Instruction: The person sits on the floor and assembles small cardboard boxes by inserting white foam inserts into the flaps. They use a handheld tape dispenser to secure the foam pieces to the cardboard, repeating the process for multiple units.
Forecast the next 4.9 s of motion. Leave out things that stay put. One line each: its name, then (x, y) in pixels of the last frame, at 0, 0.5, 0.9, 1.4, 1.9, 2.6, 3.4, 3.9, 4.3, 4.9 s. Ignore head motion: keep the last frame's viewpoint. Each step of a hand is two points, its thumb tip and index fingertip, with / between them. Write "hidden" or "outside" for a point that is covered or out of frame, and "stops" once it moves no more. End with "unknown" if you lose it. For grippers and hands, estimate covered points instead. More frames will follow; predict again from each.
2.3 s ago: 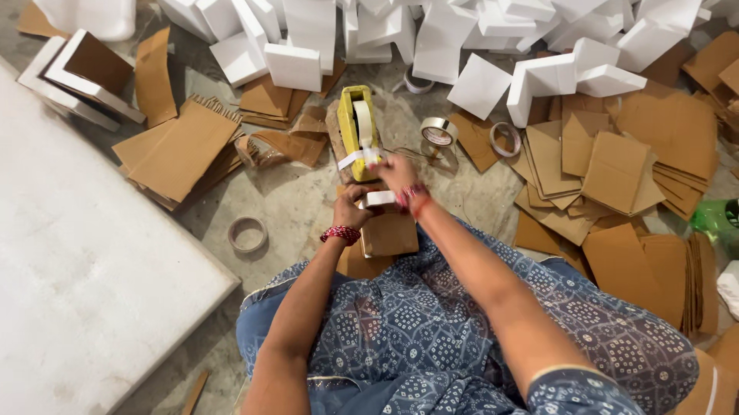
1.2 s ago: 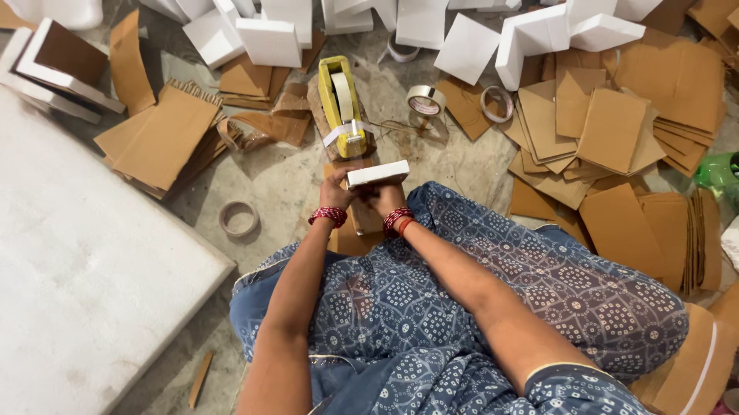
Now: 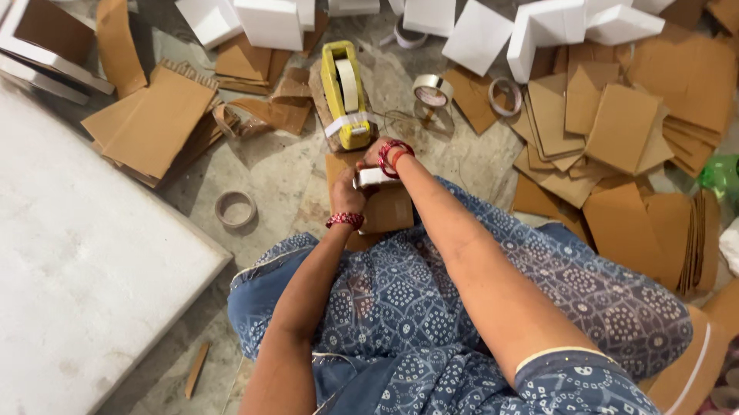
white foam corner with cardboard backing: (382, 196) (388, 199) (383, 197) (384, 183) (380, 178) (384, 175) (382, 172) (384, 192) (385, 200) (397, 217)
left hand: (377, 187)/(360, 174) (367, 187)/(372, 169) (363, 186)/(357, 167) (355, 187)/(355, 169) (358, 185)/(358, 163) (359, 185)/(357, 166) (356, 188)/(361, 168) (357, 199)/(360, 177) (367, 202)/(376, 189) (380, 219)/(391, 207)
right hand: (356, 168)/(371, 163) (380, 156)/(385, 157) (382, 186)/(381, 166) (404, 170)/(396, 140) (356, 124)/(362, 129) (387, 198)/(388, 187) (370, 197)/(367, 198) (357, 148)/(359, 153) (374, 182)/(379, 179) (407, 174)/(423, 146)

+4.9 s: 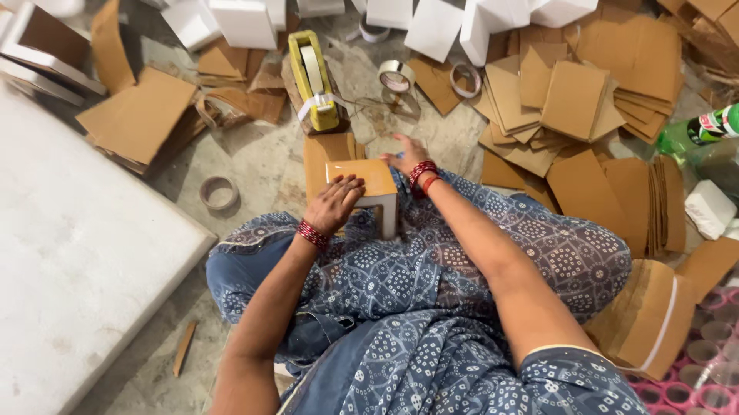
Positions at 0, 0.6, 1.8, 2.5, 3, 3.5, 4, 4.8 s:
white foam corner with cardboard backing: (366, 190) (353, 175) hidden hidden hidden hidden hidden hidden
white L-shaped foam corner: (490, 18) (490, 18) (490, 18) (490, 24) (463, 35) (406, 196) (400, 203) (401, 204)
left hand: (350, 194)/(359, 181) (332, 202)/(316, 185) (310, 191)/(310, 188) (334, 184)/(329, 144) (337, 171)/(318, 144) (334, 171)/(320, 142) (342, 177)/(325, 140) (350, 197)/(358, 143)
right hand: (380, 159)/(395, 133) (362, 199)/(355, 197) outside (504, 37)/outside (493, 51)/(500, 30) (419, 179)/(410, 162) (412, 189)/(401, 180) (411, 189)/(400, 177)

